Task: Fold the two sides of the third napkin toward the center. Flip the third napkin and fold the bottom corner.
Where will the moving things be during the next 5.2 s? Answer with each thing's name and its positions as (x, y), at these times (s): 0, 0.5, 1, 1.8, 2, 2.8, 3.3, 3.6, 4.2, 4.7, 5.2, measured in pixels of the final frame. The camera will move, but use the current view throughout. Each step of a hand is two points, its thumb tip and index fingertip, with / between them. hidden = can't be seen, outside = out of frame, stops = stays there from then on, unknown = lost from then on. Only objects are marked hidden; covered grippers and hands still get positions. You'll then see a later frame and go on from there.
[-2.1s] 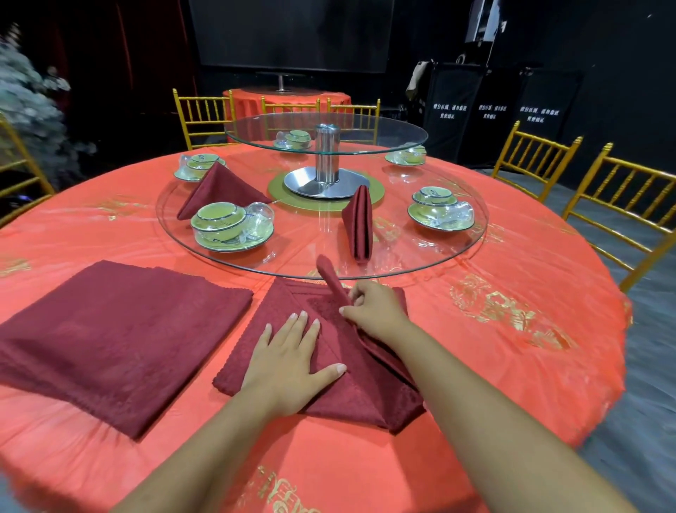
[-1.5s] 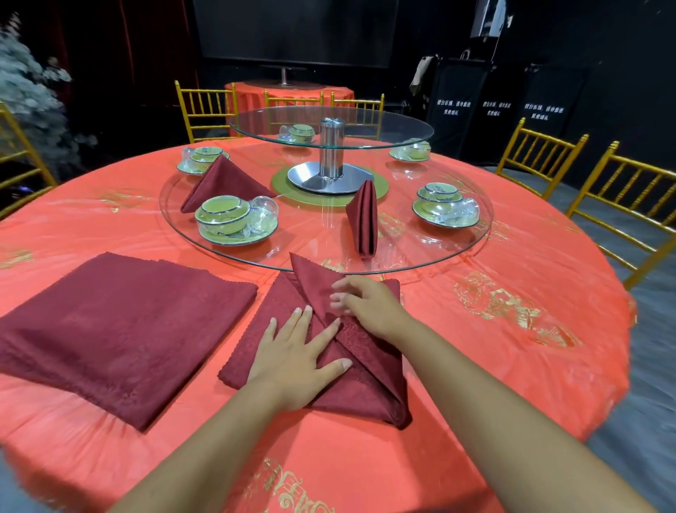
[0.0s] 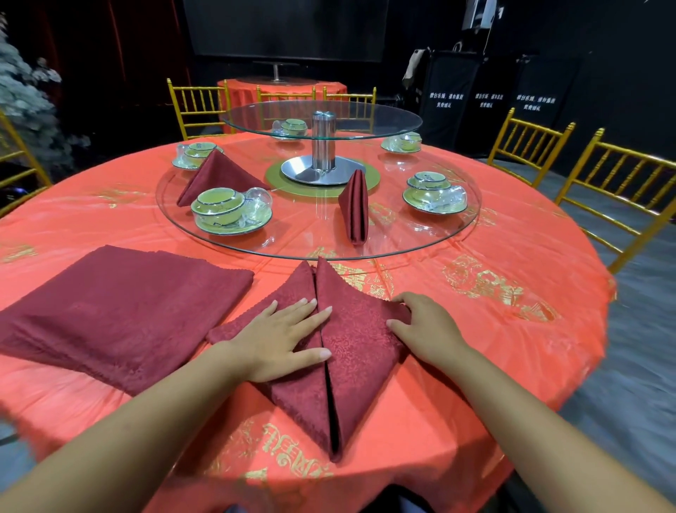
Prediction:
burgundy cloth napkin: (325, 344) (322, 349) (324, 351) (321, 342) (321, 344) (322, 342) (322, 347) (326, 357) (328, 378) (322, 187) (324, 361)
left hand: (327, 352)/(331, 303) (323, 422)/(320, 334) (343, 413)/(331, 324) (354, 444)/(341, 338) (354, 443)/(341, 339) (353, 408)/(342, 336) (278, 312)/(255, 303) (280, 326)/(254, 322) (285, 325)/(271, 326) (276, 208)/(273, 216) (274, 380)/(281, 379)
right hand: (388, 321)/(391, 299) (352, 406)/(345, 340) (343, 408)/(341, 339) (373, 320)/(367, 295) (333, 327)/(322, 308) (345, 288)/(349, 278) (361, 313)/(387, 310) (360, 318)/(384, 312) (359, 322)/(377, 325) (374, 223)/(374, 221) (388, 365)/(378, 363)

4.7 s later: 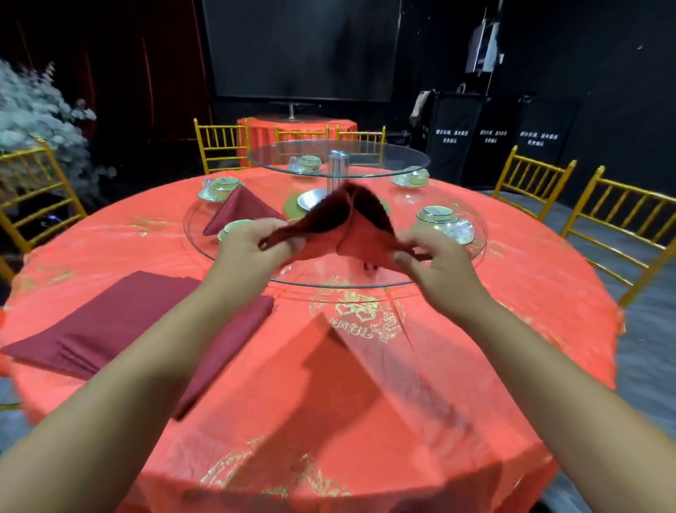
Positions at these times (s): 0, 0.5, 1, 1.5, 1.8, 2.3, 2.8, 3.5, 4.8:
burgundy cloth napkin: (344, 224) (341, 383) (342, 362) (350, 359) (350, 356) (350, 357) (349, 358) (349, 361) (338, 361)
left hand: (304, 242)/(301, 249) (295, 400)/(301, 399) (302, 361)/(282, 363) (351, 360)/(340, 319) (356, 359)/(346, 319) (360, 363)/(343, 317) (367, 383)/(348, 325) (368, 390)/(348, 326) (321, 400)/(318, 346)
right hand: (389, 255)/(389, 254) (402, 389)/(392, 387) (388, 349)/(403, 356) (390, 346)/(403, 357) (389, 343)/(403, 352) (387, 341)/(402, 348) (372, 368)/(364, 338) (406, 378)/(413, 345) (339, 366)/(361, 324)

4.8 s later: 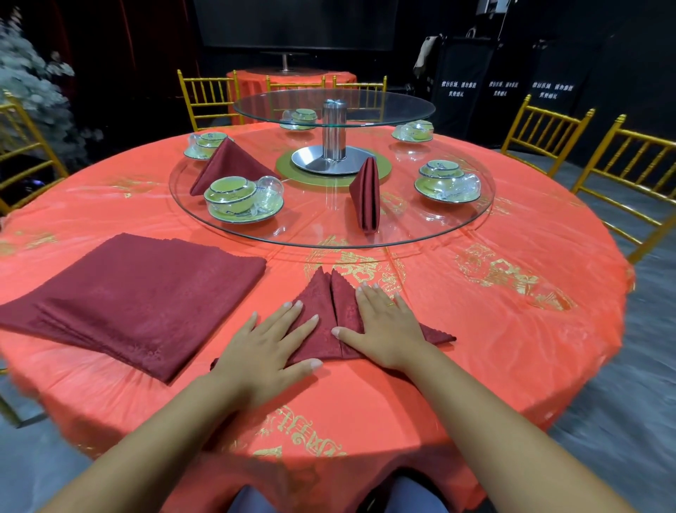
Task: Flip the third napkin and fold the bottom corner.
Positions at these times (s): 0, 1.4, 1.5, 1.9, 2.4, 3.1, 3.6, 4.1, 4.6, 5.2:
burgundy cloth napkin: (334, 323) (352, 339) (351, 341) (347, 345) (345, 342) (347, 333) (347, 298) (346, 316) stops
left hand: (315, 362)/(312, 307) (326, 319)/(331, 296) (316, 319)/(317, 298) (324, 328)/(335, 294) (307, 348)/(320, 318) (287, 349)/(288, 343) (286, 308)/(288, 299) (282, 320)/(296, 318) (359, 322)/(346, 284) (356, 332)/(343, 294)
right hand: (335, 328)/(358, 285) (356, 327)/(360, 292) (357, 344)/(363, 293) (363, 362)/(361, 312) (365, 360)/(359, 314) (385, 328)/(376, 327) (374, 306)/(386, 315) (374, 325)/(371, 297) (371, 323)/(367, 297) (367, 325)/(358, 295)

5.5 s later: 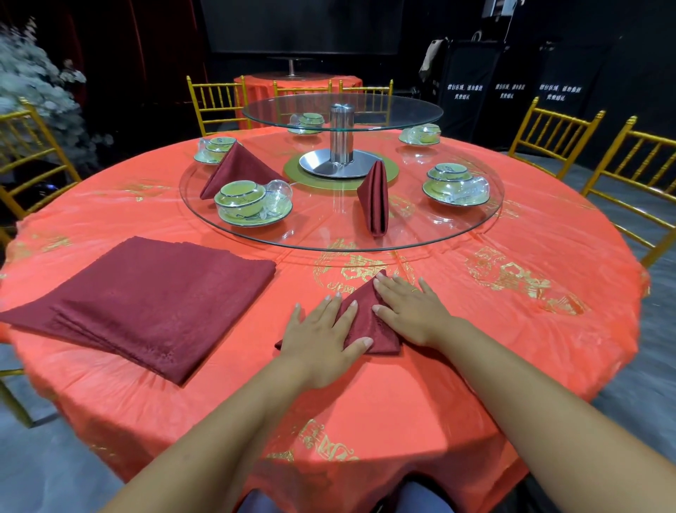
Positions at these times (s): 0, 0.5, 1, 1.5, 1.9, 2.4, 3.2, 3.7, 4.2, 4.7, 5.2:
burgundy cloth napkin: (362, 320) (362, 320) (356, 323) (359, 322) (353, 321) (362, 314) (360, 319) (367, 336) (371, 312) (357, 323) (351, 331)
left hand: (366, 336)/(353, 298) (366, 337)/(352, 298) (365, 286)/(375, 271) (352, 310)/(362, 284) (316, 333)/(329, 304) (315, 335)/(327, 303) (327, 326)/(332, 312) (350, 340)/(344, 357) (350, 300)/(332, 266) (348, 330)/(334, 332) (355, 302)/(358, 297)
right hand: (375, 305)/(374, 276) (369, 315)/(378, 282) (369, 316)/(378, 283) (368, 315)/(378, 283) (368, 314)/(378, 283) (321, 381)/(325, 326) (386, 333)/(388, 326) (382, 316)/(402, 316) (361, 282)/(358, 256) (357, 308)/(358, 302) (364, 301)/(365, 308)

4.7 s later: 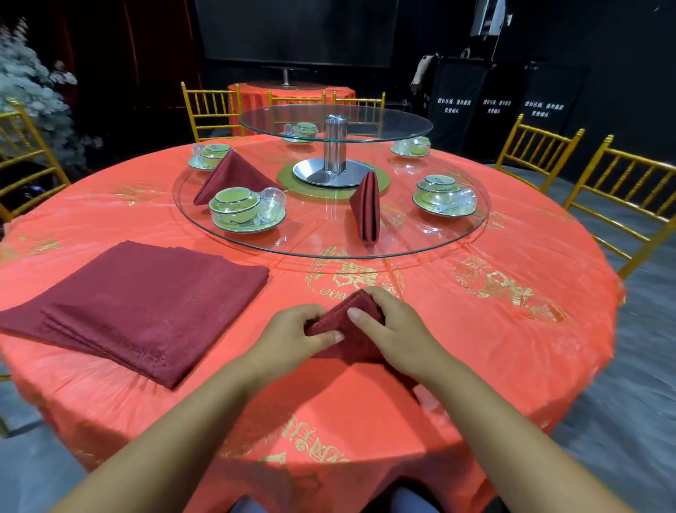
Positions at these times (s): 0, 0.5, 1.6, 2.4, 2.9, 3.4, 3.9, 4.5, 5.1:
left hand: (339, 335)/(326, 337) (346, 308)/(350, 302) (312, 342)/(318, 327) (306, 353)/(309, 327) (325, 332)/(331, 320) (322, 331)/(325, 328) (317, 329)/(323, 326) (317, 327)/(324, 325) (318, 323)/(326, 318)
right hand: (349, 313)/(350, 308) (355, 307)/(356, 314) (362, 306)/(367, 321) (366, 305)/(373, 321) (370, 302)/(364, 300) (377, 313)/(374, 315) (389, 328)/(379, 315) (409, 345)/(398, 336) (421, 344)/(410, 334)

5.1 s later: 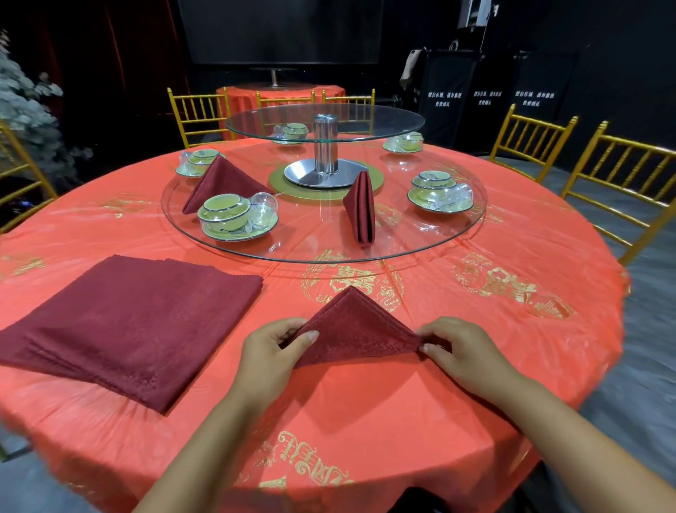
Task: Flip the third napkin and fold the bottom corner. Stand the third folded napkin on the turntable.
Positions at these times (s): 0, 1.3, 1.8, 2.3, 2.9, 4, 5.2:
burgundy cloth napkin: (352, 331) (353, 295) (355, 295) (352, 295) (349, 294) (351, 295) (382, 212)
round glass turntable: (324, 197) (324, 197) (323, 190) (325, 190) (324, 190) (323, 189) (316, 185)
left hand: (315, 334)/(323, 328) (324, 260)/(324, 251) (311, 272)/(307, 251) (278, 262)/(257, 245) (283, 272)/(281, 252) (297, 265)/(281, 250) (329, 277)/(320, 262)
right hand: (424, 349)/(411, 339) (381, 295)/(382, 279) (381, 295)/(382, 284) (379, 295)/(381, 286) (379, 294)/(380, 288) (379, 295)/(380, 286) (387, 216)/(390, 212)

